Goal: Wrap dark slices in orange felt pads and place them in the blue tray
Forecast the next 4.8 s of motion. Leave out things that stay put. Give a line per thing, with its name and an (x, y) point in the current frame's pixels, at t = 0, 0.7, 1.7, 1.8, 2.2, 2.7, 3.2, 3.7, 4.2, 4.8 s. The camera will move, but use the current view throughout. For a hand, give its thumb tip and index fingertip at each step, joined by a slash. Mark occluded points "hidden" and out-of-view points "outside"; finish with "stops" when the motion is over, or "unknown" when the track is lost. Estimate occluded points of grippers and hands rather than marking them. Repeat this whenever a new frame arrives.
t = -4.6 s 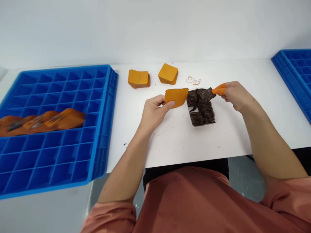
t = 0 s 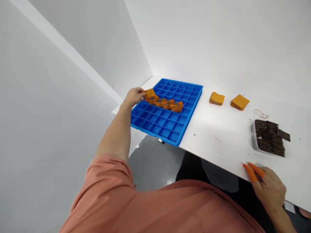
orange pouch: (150, 95) (153, 97) (155, 98) (156, 98) (155, 98) hidden hidden hidden hidden hidden
stack of orange pouches: (240, 102) (240, 102) (240, 102) (240, 102) (240, 102) (240, 102) (240, 102) (240, 102) (237, 104) (235, 129)
left hand: (147, 95)/(146, 95) (150, 97)/(148, 98) (157, 96)/(157, 98) (158, 96)/(158, 97) (158, 96)/(159, 98) (159, 91)/(160, 92) (195, 98)/(194, 89) (235, 108)/(239, 92) (238, 109)/(235, 98) (237, 137)/(227, 117)
right hand: (248, 165)/(250, 162) (248, 165)/(252, 163) (247, 165)/(252, 163) (247, 166)/(251, 163) (247, 165)/(251, 163) (247, 165)/(251, 162) (294, 160)/(294, 162) (287, 133)/(288, 137) (303, 128)/(305, 132) (284, 132)/(289, 136)

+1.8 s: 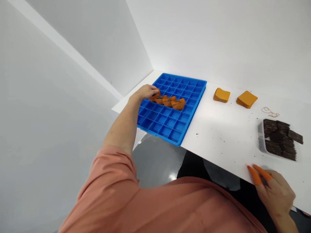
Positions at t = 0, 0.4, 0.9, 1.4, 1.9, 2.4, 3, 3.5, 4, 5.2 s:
stack of orange pouches: (247, 99) (247, 99) (247, 99) (247, 99) (247, 99) (243, 102) (240, 129) (241, 133) (246, 137) (246, 137)
dark slice: (296, 137) (296, 137) (296, 137) (296, 137) (296, 137) (296, 137) (296, 137) (296, 132) (293, 132) (309, 133)
left hand: (158, 92)/(158, 94) (158, 92)/(159, 95) (160, 87)/(161, 88) (199, 95)/(198, 85) (240, 106)/(246, 88) (244, 107)/(241, 95) (243, 137)/(232, 115) (230, 141)/(235, 127) (227, 140)/(231, 131) (234, 145)/(229, 142)
right hand: (252, 168)/(257, 165) (253, 167)/(257, 165) (252, 167)/(256, 164) (306, 164)/(305, 166) (298, 134)/(299, 138) outside (295, 133)/(300, 137) (287, 133)/(295, 137) (285, 131)/(292, 136) (302, 135)/outside

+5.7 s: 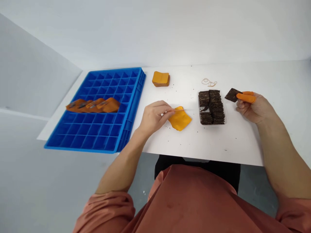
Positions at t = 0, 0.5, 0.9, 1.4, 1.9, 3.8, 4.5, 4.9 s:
dark slice: (233, 95) (234, 89) (194, 99) (194, 94) (197, 99) hidden hidden hidden
orange pouch: (175, 111) (194, 95) (194, 98) (193, 99) (196, 99) (63, 107) stops
left hand: (175, 111)/(175, 113) (192, 100)/(181, 104) (192, 103)/(184, 107) (193, 102)/(191, 104) (191, 102)/(193, 100) (46, 109)/(38, 101) (145, 145)/(147, 144) (148, 146)/(151, 144)
right hand: (235, 97)/(243, 95) (234, 92)/(244, 87) (206, 99)/(206, 107) (205, 100)/(203, 94) (207, 98)/(204, 97) unknown

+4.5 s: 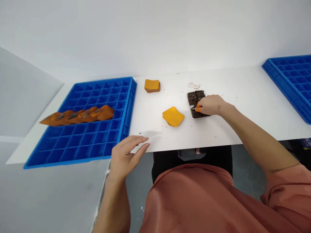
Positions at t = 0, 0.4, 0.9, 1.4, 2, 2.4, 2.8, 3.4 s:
dark slice: hidden hidden (215, 101) (219, 110) (182, 127) (180, 134) (178, 130) (178, 132)
orange pouch: hidden hidden (176, 115) (175, 113) (174, 128) (175, 132) (174, 138) (174, 137)
left hand: (146, 143)/(148, 141) (149, 143)/(151, 142) (177, 126)/(176, 121) (171, 118)/(172, 120) (180, 132)/(167, 135) (184, 139)/(168, 139) (182, 139)/(173, 138) (171, 137)/(170, 134)
right hand: (198, 109)/(200, 112) (199, 100)/(200, 105) (220, 100)/(223, 104) (224, 109)/(226, 111) (195, 123)/(186, 124) (192, 130)/(185, 131) (191, 131)/(192, 134) (187, 131)/(183, 132)

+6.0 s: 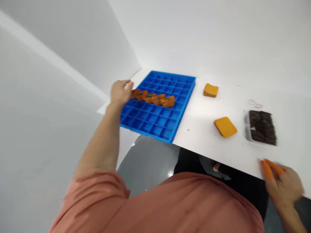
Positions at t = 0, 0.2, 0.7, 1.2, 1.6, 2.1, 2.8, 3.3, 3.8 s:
dark slice: hidden hidden hidden hidden (257, 122) (273, 125) (255, 140) (258, 140) (253, 144)
orange pouch: hidden hidden hidden (226, 124) (226, 125) (227, 123) (243, 136) (255, 142) (253, 143)
left hand: (133, 84)/(135, 86) (158, 97)/(161, 87) (217, 129)/(225, 123) (221, 131)/(222, 128) (221, 132)/(220, 130) (222, 126)/(218, 129) (247, 144)/(234, 141) (249, 144)/(244, 137) (249, 147)/(247, 139)
right hand: (264, 162)/(265, 156) (275, 155)/(274, 152) (252, 132)/(252, 133) (255, 131)/(255, 130) (264, 126)/(260, 124) (278, 128)/(277, 126) (269, 143)/(259, 143) (267, 148)/(260, 145) (265, 147)/(260, 143)

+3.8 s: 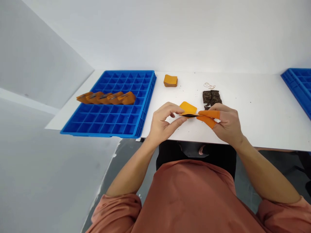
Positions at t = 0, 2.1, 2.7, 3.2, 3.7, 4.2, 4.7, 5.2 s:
orange pouch: (190, 115) hidden (87, 97) stops
dark slice: hidden hidden hidden hidden (213, 98) (212, 99) (213, 100) (215, 91)
orange pouch: hidden hidden (189, 108) (190, 109) (190, 108) (190, 107) (189, 107) (196, 97)
left hand: (187, 119)/(186, 114) (89, 91)/(91, 91) (174, 116)/(175, 112) (191, 116)/(190, 116) (187, 118)/(187, 117) (188, 111)/(185, 116) (187, 114)/(186, 116) (193, 102)/(185, 104)
right hand: (199, 116)/(195, 114) (221, 130)/(222, 131) (207, 106)/(210, 111) unknown

